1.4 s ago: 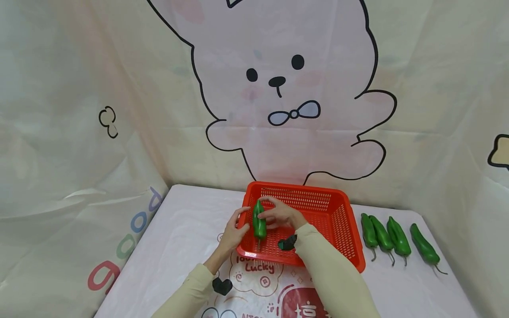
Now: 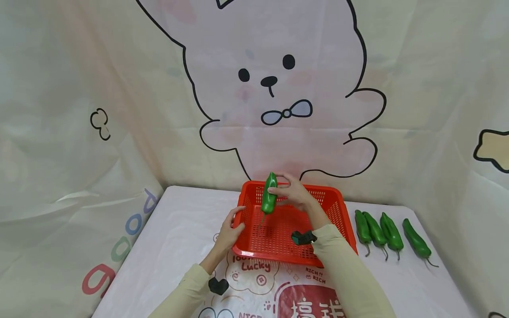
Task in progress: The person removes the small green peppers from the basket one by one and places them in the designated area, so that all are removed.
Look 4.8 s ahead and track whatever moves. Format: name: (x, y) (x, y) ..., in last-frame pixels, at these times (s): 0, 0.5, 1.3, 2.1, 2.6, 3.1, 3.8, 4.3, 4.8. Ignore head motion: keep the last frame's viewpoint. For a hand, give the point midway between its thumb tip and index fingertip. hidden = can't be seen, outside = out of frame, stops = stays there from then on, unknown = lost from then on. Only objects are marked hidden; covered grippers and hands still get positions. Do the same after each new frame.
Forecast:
green pepper: (270, 194) (273, 192) (290, 199) (318, 211) (340, 218) (363, 224) (390, 238) (413, 248) (436, 259)
right hand: (274, 183) (279, 180) (297, 187) (326, 201) (350, 207) (372, 214) (400, 226) unknown

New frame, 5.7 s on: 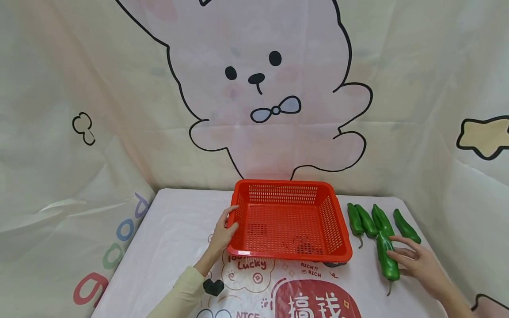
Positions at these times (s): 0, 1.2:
green pepper: (387, 258) (376, 264)
right hand: (394, 248) (380, 253)

